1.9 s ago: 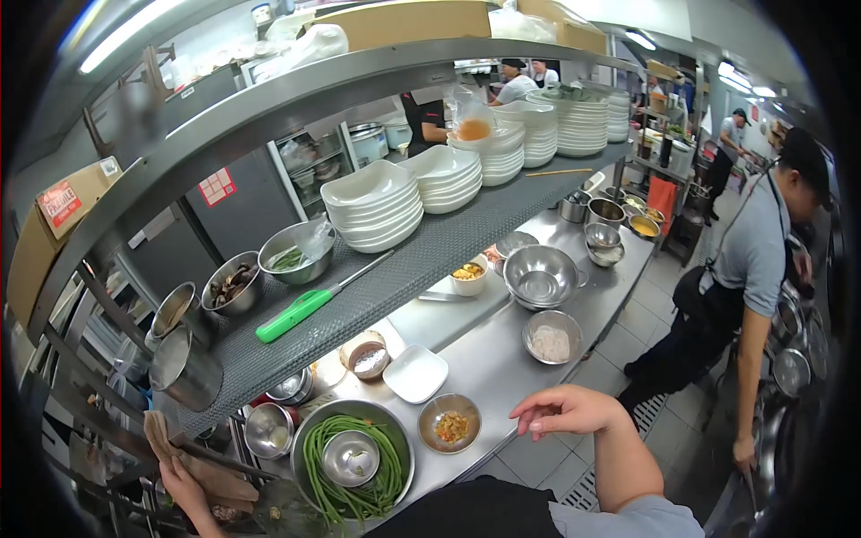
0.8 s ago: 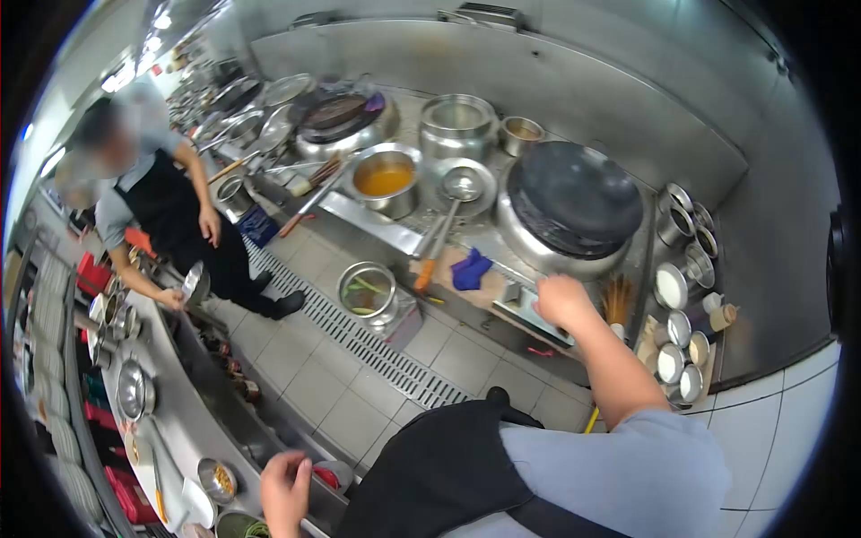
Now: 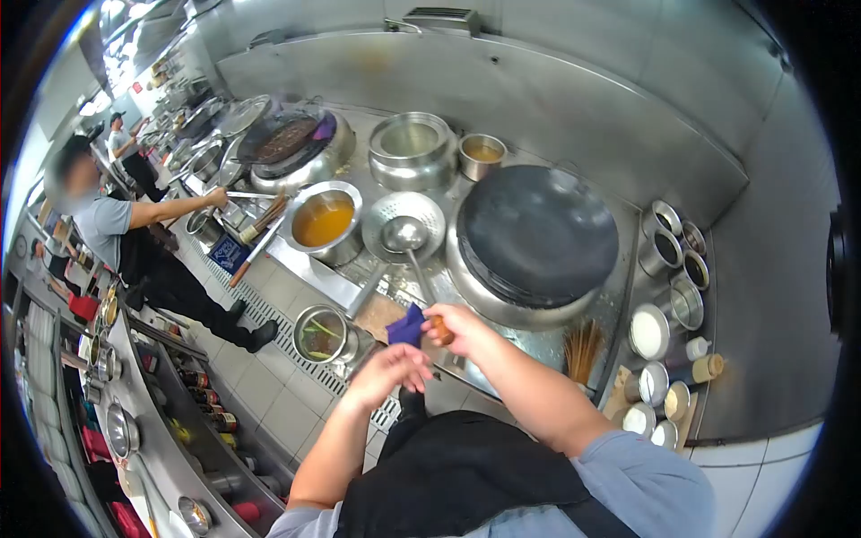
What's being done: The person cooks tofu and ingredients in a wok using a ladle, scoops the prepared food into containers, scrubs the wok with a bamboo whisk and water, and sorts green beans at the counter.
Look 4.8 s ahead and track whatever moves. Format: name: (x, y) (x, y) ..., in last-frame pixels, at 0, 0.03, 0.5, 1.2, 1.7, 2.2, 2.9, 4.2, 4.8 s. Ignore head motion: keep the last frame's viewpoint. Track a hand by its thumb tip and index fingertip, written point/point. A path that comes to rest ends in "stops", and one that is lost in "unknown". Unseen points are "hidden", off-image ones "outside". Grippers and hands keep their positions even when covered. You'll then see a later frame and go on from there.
steel ladle with wooden handle: (417, 269) (417, 266) (417, 140) (465, 148) (580, 217) (541, 126) (407, 141) (428, 241) (395, 259)
left hand: (413, 357)/(418, 358) (412, 361)/(417, 362) (322, 371)/(327, 371) (502, 311)/(508, 293) (533, 300)/(516, 300) (510, 304)/(505, 289) (329, 346)/(326, 341) (415, 306)/(422, 310) (353, 340)/(343, 328)
right hand: (429, 302)/(423, 312) (427, 300)/(423, 306) (423, 182)/(427, 187) (487, 162)/(474, 167) (606, 256)/(607, 259) (542, 206)/(547, 190) (415, 143)/(418, 146) (449, 286)/(443, 284) (567, 401)/(590, 375)

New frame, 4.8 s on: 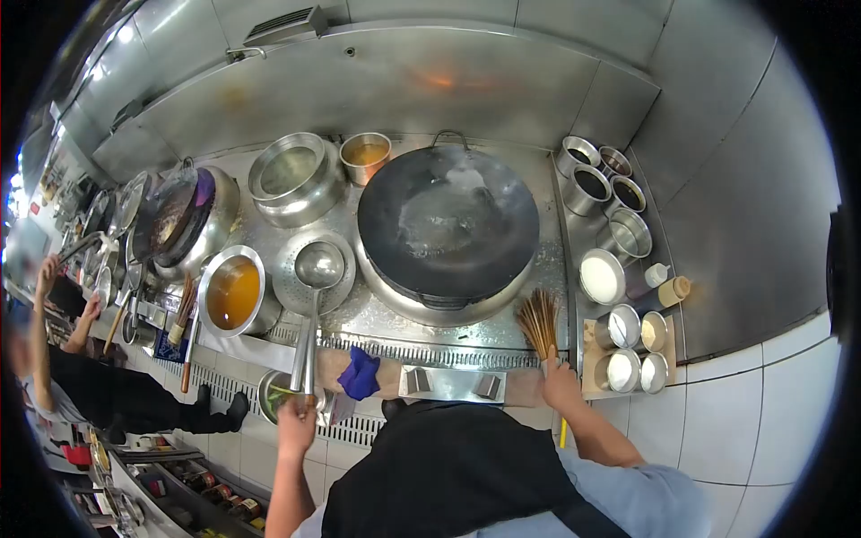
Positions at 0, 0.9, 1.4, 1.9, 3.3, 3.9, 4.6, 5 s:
bamboo whisk: (541, 332) (402, 208) (389, 202) (399, 243) (504, 235) (467, 204) (464, 178) (470, 227)
left hand: (312, 408)/(299, 400) (449, 336)/(441, 301) (447, 344)/(442, 303) stops
right hand: (543, 378)/(556, 345) (430, 233)/(434, 223) (415, 225)/(419, 226) (439, 249)/(442, 247) (524, 252)/(523, 232) (503, 220)/(501, 214) (482, 208)/(485, 207) (485, 233)/(483, 229)

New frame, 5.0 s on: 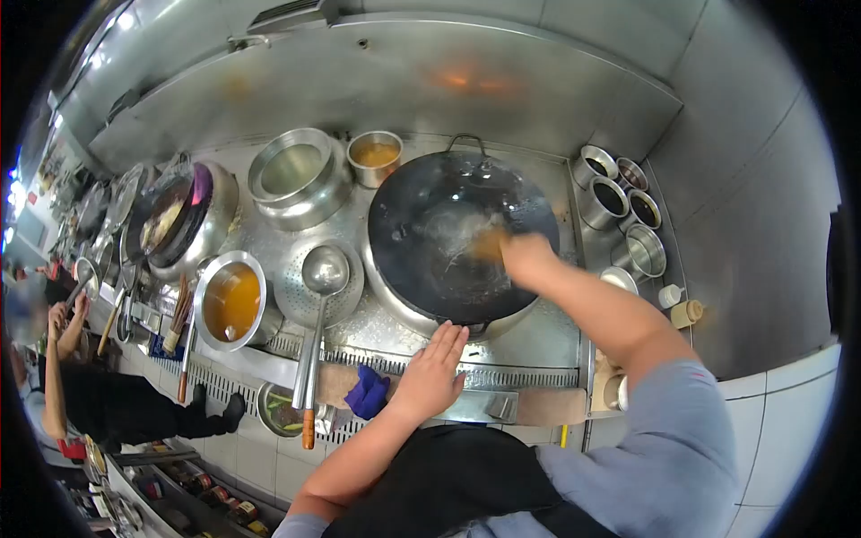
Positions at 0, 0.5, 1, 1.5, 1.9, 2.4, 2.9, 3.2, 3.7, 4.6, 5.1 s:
large black wok: (464, 237) (464, 236) (461, 235) (456, 236) (457, 235) (458, 235) (461, 233) (467, 236) (463, 238) (463, 227) (414, 205)
bamboo whisk: (491, 245) (470, 292) (495, 284) (492, 247) (445, 286) (486, 248) (493, 286) (520, 139) (552, 307) (630, 324) (639, 313)
left hand: (462, 373)/(463, 328) (464, 374)/(463, 330) (456, 368)/(455, 327) (451, 368)/(452, 326) (450, 368)/(451, 327) (452, 365)/(452, 324) (453, 369)/(454, 326) (459, 369)/(457, 324) (483, 338)/(465, 337) (484, 313)/(460, 322) (406, 215)/(399, 232)
right hand: (505, 251)/(502, 245) (505, 289)/(483, 280) (526, 281)/(517, 275) (508, 247)/(509, 242) (480, 298)/(469, 279) (502, 251)/(501, 244) (523, 294)/(517, 280) (526, 176)/(524, 154) (588, 351)/(580, 314) (647, 381)/(653, 337) (654, 360)/(656, 331)

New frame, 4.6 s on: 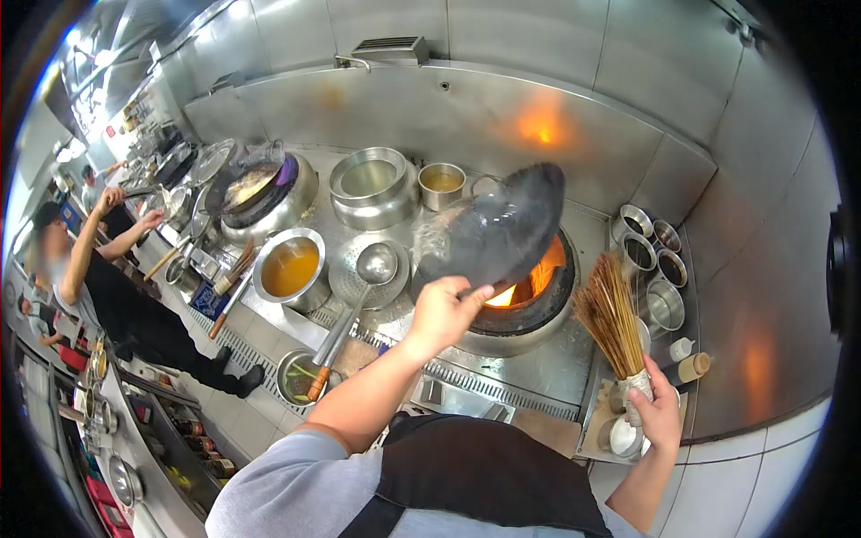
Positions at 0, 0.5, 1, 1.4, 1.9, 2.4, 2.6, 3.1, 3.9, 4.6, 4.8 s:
large black wok: (491, 235) (459, 212) (500, 257) (491, 253) (489, 251) (499, 253) (505, 250) (502, 248) (493, 246) stops
bamboo whisk: (619, 336) (634, 336) (605, 144) (545, 188) (548, 173) (522, 200) (456, 264) (477, 267) (456, 235) (511, 265) (547, 191)
left hand: (488, 289)/(470, 298) (443, 200)/(438, 216) (505, 344)/(489, 342) (504, 337)/(490, 338) (501, 339)/(491, 339) (505, 337)/(489, 338) (503, 339)/(487, 340) (500, 337)/(485, 337) (478, 349)/(490, 322) (479, 356)/(490, 323) (480, 356)/(490, 321)
right hand: (629, 393)/(641, 354) (643, 382)/(650, 358) (609, 194)/(626, 157) (526, 220)/(542, 207) (533, 219)/(540, 206) (521, 230)/(526, 221) (494, 273)/(493, 261) (514, 265)/(513, 258) (463, 260)/(471, 248) (535, 267)/(537, 252) (538, 228)/(546, 224)

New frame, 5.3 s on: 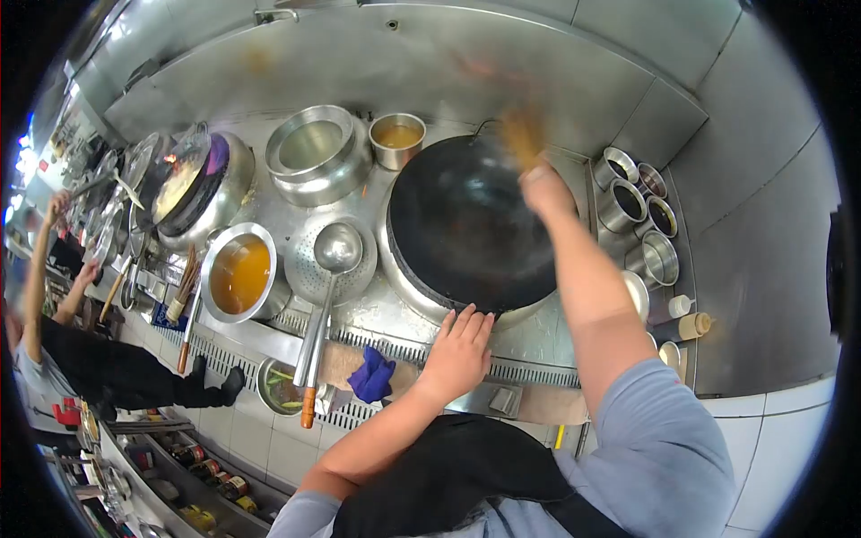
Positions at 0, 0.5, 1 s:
bamboo whisk: (525, 145) (554, 132) (639, 156)
right hand: (519, 189)/(527, 185) (547, 182)/(553, 170) (636, 201)/(647, 178)

